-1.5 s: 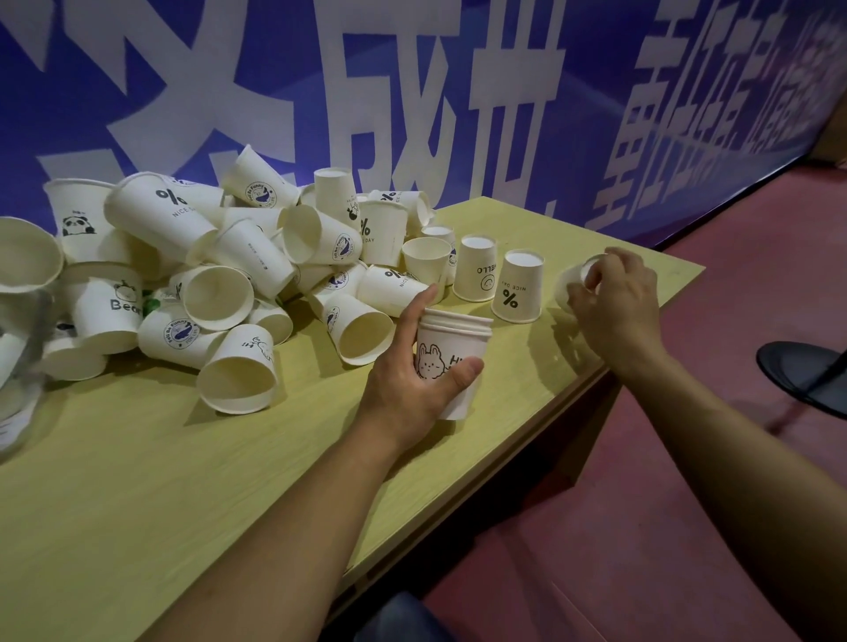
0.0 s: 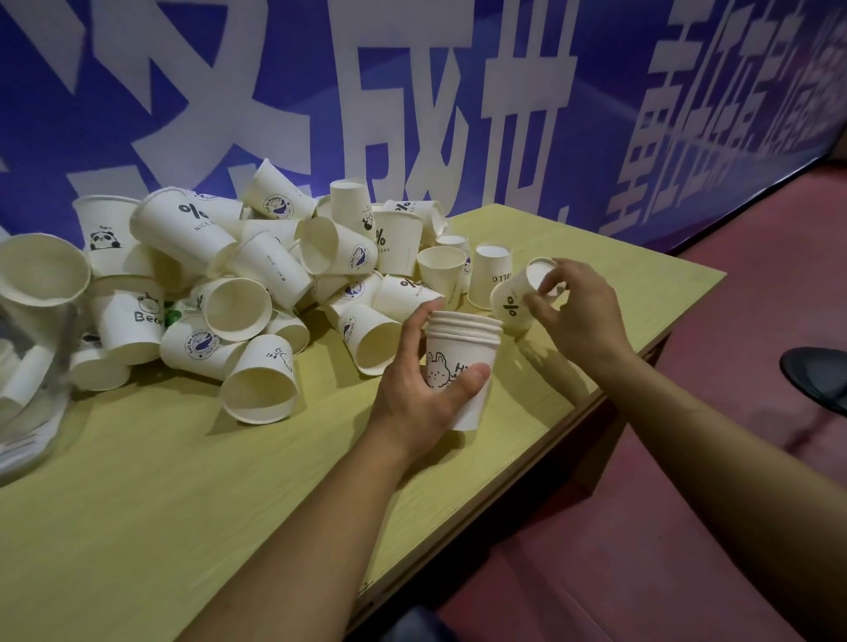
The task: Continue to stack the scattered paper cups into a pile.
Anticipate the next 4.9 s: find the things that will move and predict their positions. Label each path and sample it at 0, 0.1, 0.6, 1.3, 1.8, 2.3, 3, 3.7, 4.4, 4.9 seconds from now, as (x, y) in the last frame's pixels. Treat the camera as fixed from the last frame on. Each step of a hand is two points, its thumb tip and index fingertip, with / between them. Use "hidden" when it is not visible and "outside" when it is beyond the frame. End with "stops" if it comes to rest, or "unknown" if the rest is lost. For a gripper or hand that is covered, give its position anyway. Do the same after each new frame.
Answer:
stack of paper cups with rabbit print: (459, 371) (468, 378) (459, 372) (431, 356) (455, 374) (450, 374) (431, 361) (437, 364) (445, 374) (434, 362)
percent-sign paper cup: (520, 297) (508, 280) (462, 280) hidden hidden hidden hidden hidden hidden hidden
HELLO smiley paper cup: (490, 274) (490, 274) (488, 275) (487, 275) (473, 267) (445, 277) hidden hidden hidden hidden
small whale-logo paper cup: (457, 250) (457, 250) (457, 250) (457, 250) (457, 250) (457, 250) (457, 250) (479, 260) (486, 285) (486, 285)
left hand: (488, 370)/(446, 298) (499, 379)/(462, 301) (488, 369)/(429, 280) (464, 348)/(405, 281) (481, 370)/(440, 291) (479, 371)/(433, 290) (466, 357)/(411, 285) (466, 362)/(417, 289) (472, 364)/(418, 288) (460, 352)/(414, 292)
right hand: (528, 295)/(543, 287) (521, 289)/(548, 261) (489, 284)/(497, 246) (498, 286)/(505, 252) (502, 269)/(527, 241) (471, 295)/(492, 243) (481, 260)/(483, 235) (488, 252)/(499, 246) (465, 290)/(463, 257) (486, 300)/(487, 269)

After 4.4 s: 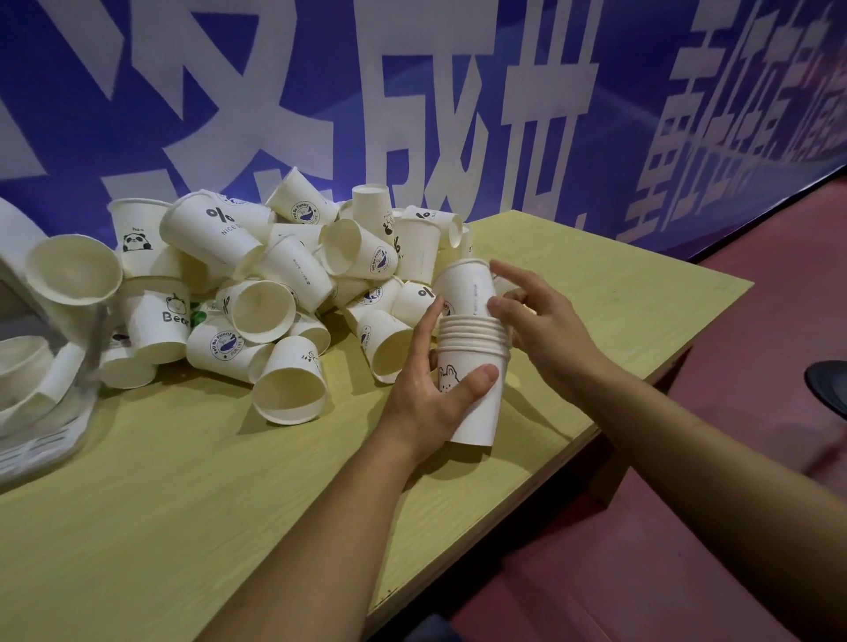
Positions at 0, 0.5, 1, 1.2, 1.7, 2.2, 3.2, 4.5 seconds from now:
stack of paper cups with rabbit print: (470, 380) (459, 367) (460, 369) (462, 370) (475, 383) (469, 380) (281, 422) (261, 419)
small whale-logo paper cup: (507, 286) (507, 286) (517, 302) (521, 325) (475, 282) (458, 288) hidden hidden
cartoon-print paper cup: (385, 344) (385, 344) (385, 344) (385, 344) (385, 344) (385, 344) (361, 360) (351, 377)
left hand: (499, 370)/(442, 293) (487, 358)/(439, 297) (487, 360)/(440, 297) (488, 360)/(441, 296) (500, 374)/(461, 304) (500, 373)/(434, 284) (321, 430)/(256, 322) (293, 421)/(230, 310)
right hand: (490, 296)/(487, 263) (508, 306)/(510, 275) (514, 318)/(532, 289) (496, 315)/(521, 295) (484, 279)/(487, 243) (488, 291)/(472, 265) (374, 361)/(385, 315) (368, 345)/(386, 349)

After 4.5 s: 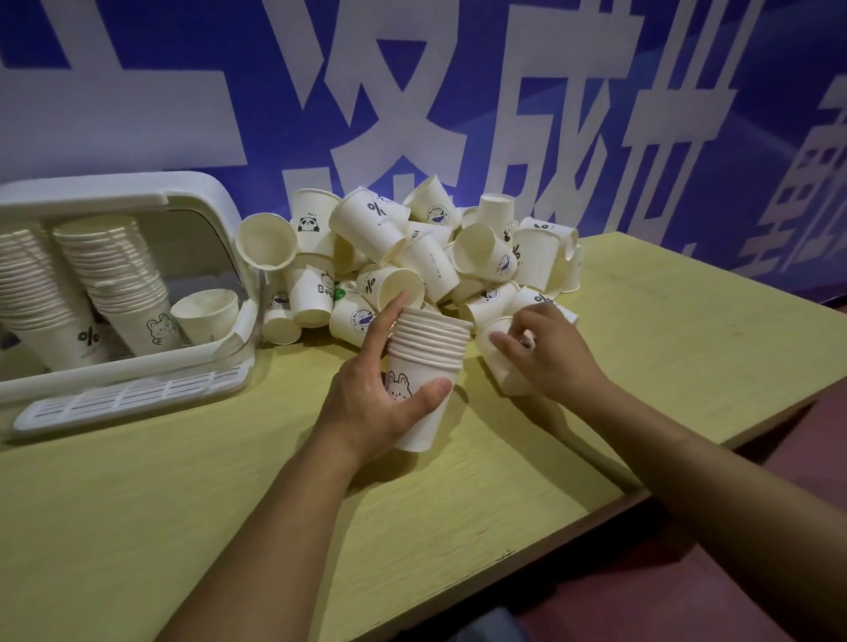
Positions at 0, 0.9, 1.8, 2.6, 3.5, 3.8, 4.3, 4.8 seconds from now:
stack of paper cups with rabbit print: (421, 379) (392, 363) (314, 376) (366, 401) (181, 392) (175, 403) (263, 429) (293, 351)
Hi rabbit paper cup: hidden hidden (398, 370) (376, 318) hidden hidden hidden hidden
large percent-sign paper cup: (368, 224) (368, 224) (368, 224) (368, 224) (368, 224) (308, 354) (316, 306) hidden
left hand: (449, 384)/(406, 286) (426, 379)/(368, 262) (347, 383)/(282, 292) (403, 423)/(335, 292) (216, 391)/(144, 303) (206, 408)/(153, 316) (294, 436)/(249, 318) (332, 358)/(259, 260)
right hand: (491, 337)/(505, 344) (453, 287)/(439, 270) (409, 395)/(396, 332) (411, 317)/(400, 295) (289, 368)/(270, 323) (293, 382)/(296, 325) (297, 329)/(322, 260) (369, 312)/(387, 251)

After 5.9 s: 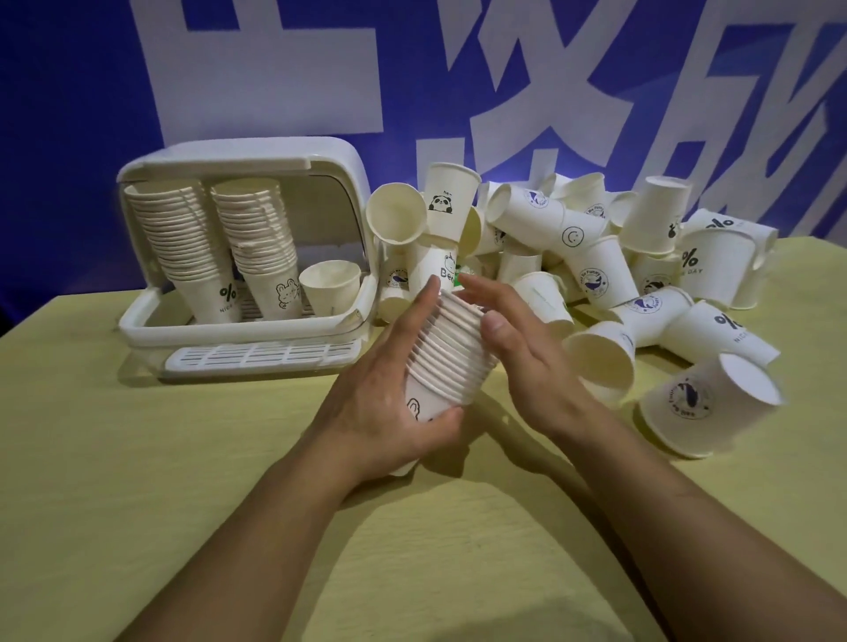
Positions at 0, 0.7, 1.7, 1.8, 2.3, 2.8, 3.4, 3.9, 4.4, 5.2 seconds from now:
stack of paper cups with rabbit print: (439, 377) (476, 410) (461, 415) (452, 407) (476, 442) (466, 418) (470, 430) (492, 471) (468, 428) (471, 453)
whale-logo paper cup: (708, 404) (684, 412) hidden hidden hidden hidden hidden hidden hidden hidden
whale-logo paper cup: (600, 360) (600, 360) (600, 360) (555, 355) (565, 304) hidden hidden hidden hidden hidden
large percent-sign paper cup: (721, 336) (721, 336) (721, 336) (721, 336) (721, 336) (721, 336) (698, 345) (620, 300) hidden hidden
whale-logo paper cup: (648, 315) (648, 315) (648, 315) (648, 315) (648, 315) (648, 315) (648, 315) (648, 315) (648, 315) (561, 277)
left hand: (476, 423)/(439, 275) (517, 446)/(467, 293) (499, 426)/(442, 283) (488, 415)/(427, 281) (507, 461)/(490, 307) (503, 443)/(451, 278) (508, 453)/(465, 295) (526, 500)/(527, 332) (503, 449)/(458, 287) (498, 449)/(481, 303)
right hand: (489, 312)/(458, 283) (658, 402)/(661, 345) (562, 319)/(534, 295) (568, 352)/(552, 309) (561, 338)/(600, 245) (556, 338)/(522, 323) (686, 372)/(697, 300) (616, 293)/(661, 230) (554, 330)/(543, 318) (553, 298)/(586, 220)

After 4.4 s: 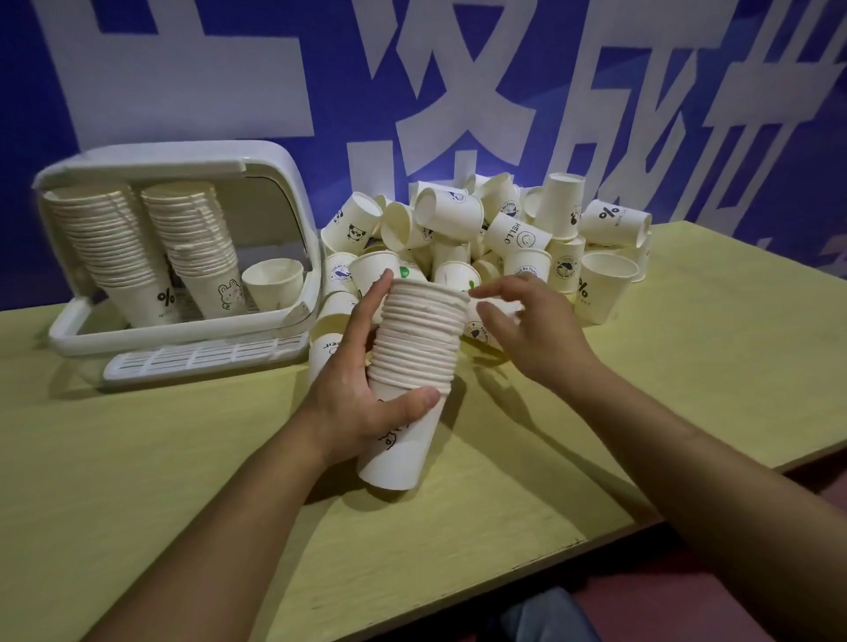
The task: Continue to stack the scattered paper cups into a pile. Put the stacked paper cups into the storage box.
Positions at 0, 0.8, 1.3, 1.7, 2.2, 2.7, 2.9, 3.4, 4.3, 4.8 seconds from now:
stack of paper cups with rabbit print: (410, 384) (415, 403) (407, 398) (358, 380) (55, 465) (49, 500) (152, 460) (192, 339) (260, 245) (258, 238)
whale-logo paper cup: (492, 322) (481, 257) (430, 258) hidden hidden hidden hidden hidden hidden hidden
Bear-print paper cup: (327, 355) (327, 355) (327, 355) (327, 355) (327, 355) (180, 314) (206, 241) hidden hidden hidden
left hand: (440, 397)/(393, 268) (435, 395)/(414, 280) (428, 387)/(393, 272) (379, 372)/(332, 260) (91, 441)/outside (89, 483)/outside (189, 452)/(108, 298) (234, 327)/(108, 206) (295, 269)/(213, 199) (294, 261)/(211, 188)
right hand: (479, 303)/(469, 295) (475, 275)/(495, 209) (458, 282)/(449, 241) (415, 295)/(390, 275) (239, 405)/(186, 348) (195, 350)/(205, 253) (212, 231)/(245, 147) (289, 340)/(273, 320) (302, 367)/(283, 371) (300, 368)/(282, 374)

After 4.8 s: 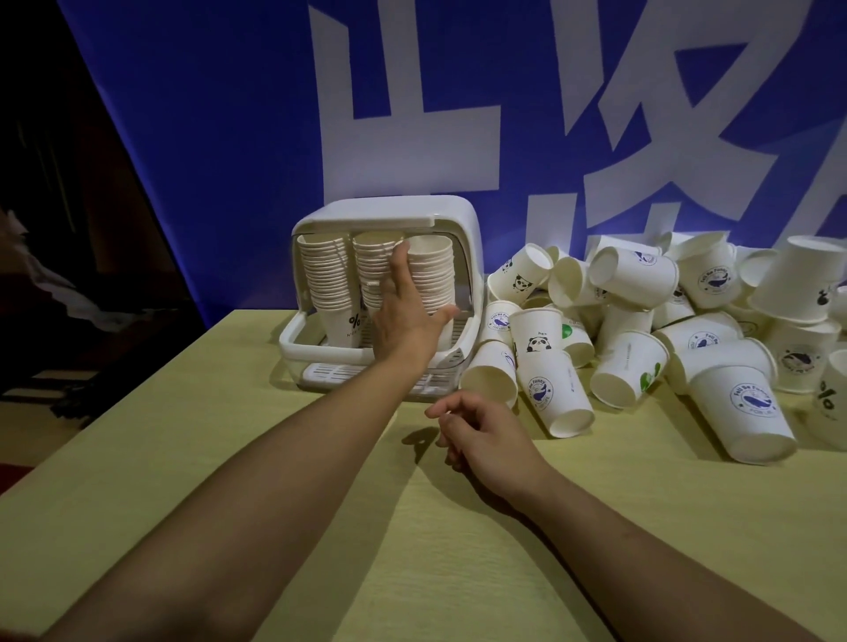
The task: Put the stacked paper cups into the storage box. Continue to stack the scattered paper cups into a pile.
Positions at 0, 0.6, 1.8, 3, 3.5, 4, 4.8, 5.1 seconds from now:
whale-logo paper cup: (555, 393) (555, 393) (555, 393) (535, 400) (501, 409) (519, 430) stops
whale-logo paper cup: hidden hidden (597, 345) hidden (551, 374) (559, 328) hidden hidden
green-leaf paper cup: (629, 368) (629, 368) (629, 368) (629, 368) (629, 368) (619, 363) (607, 357) (564, 328)
left hand: (457, 309)/(403, 241) (458, 297)/(408, 239) (428, 319)/(401, 307) (551, 440)/(515, 332) (505, 438)/(504, 352) (524, 457)/(519, 350) (528, 460)/(528, 360) (530, 456)/(516, 338)
right hand: (444, 413)/(427, 415) (441, 418)/(425, 419) (460, 399)/(440, 400) (545, 369)/(556, 315) (554, 395)/(559, 359) (586, 343)/(613, 299) (607, 377)/(616, 349) (587, 353)/(622, 286)

